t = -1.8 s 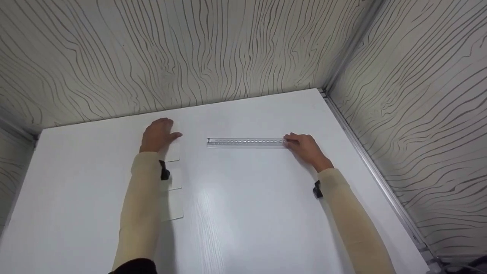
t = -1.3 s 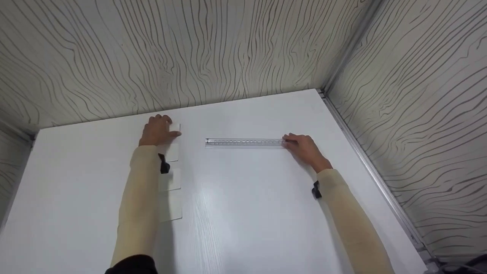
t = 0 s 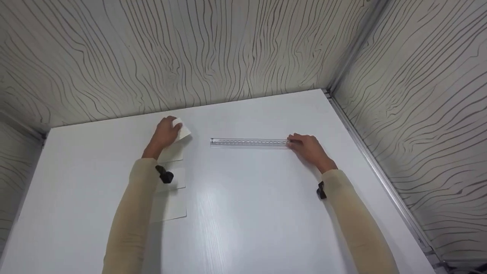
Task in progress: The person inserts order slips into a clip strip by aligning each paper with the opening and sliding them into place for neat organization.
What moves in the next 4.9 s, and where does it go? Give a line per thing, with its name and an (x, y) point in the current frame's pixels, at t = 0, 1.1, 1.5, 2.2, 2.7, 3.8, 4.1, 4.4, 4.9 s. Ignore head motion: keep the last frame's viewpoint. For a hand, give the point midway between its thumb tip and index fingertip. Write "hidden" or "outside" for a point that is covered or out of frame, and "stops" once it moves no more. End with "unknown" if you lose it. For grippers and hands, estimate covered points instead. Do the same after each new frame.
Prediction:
white paper order slip: (181, 132) (184, 152) (192, 157) (196, 160) (199, 161) stops
left hand: (185, 127) (187, 142) (191, 149) (192, 156) (195, 157) (198, 156) stops

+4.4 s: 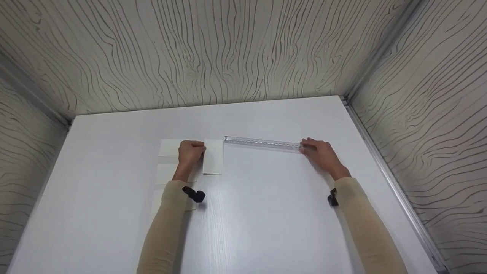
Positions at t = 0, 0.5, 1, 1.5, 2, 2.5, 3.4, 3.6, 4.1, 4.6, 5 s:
white paper order slip: (214, 157) (215, 156) (216, 155) (217, 155) (220, 155) (220, 156) (224, 157) (225, 156) (226, 156) stops
left hand: (210, 153) (212, 152) (213, 151) (214, 150) (218, 150) (218, 150) (221, 152) (222, 151) (222, 151) stops

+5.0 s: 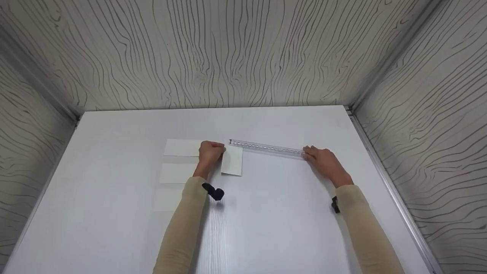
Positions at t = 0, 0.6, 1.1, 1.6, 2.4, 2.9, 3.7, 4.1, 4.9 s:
white paper order slip: (232, 160) (234, 160) (235, 160) (236, 161) (238, 159) (240, 159) (245, 161) (247, 161) (251, 162)
left hand: (230, 154) (232, 154) (233, 154) (234, 155) (236, 154) (238, 155) (239, 157) (242, 157) (245, 158)

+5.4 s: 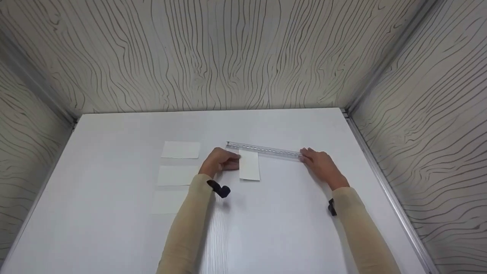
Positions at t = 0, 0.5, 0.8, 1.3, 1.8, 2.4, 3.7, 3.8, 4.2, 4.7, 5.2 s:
white paper order slip: (250, 165) (250, 165) (252, 166) (256, 166) (259, 166) (264, 166) stops
left hand: (245, 164) (246, 165) (248, 166) (252, 166) (255, 166) (260, 167) stops

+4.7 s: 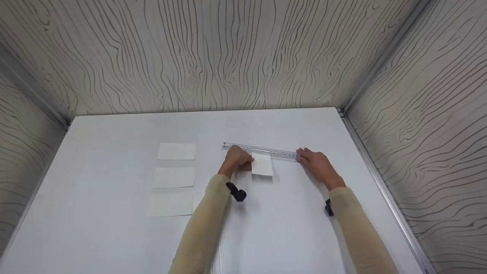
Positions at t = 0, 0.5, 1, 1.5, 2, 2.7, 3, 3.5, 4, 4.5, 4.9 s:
white paper order slip: (262, 164) (262, 163) (266, 165) (268, 167) (270, 167) (271, 167) (273, 169) (276, 169) (280, 169) (282, 170) (285, 170)
left hand: (256, 167) (258, 165) (262, 166) (264, 166) (266, 167) (266, 167) (269, 168) (272, 169) (276, 170) (278, 170) (281, 170)

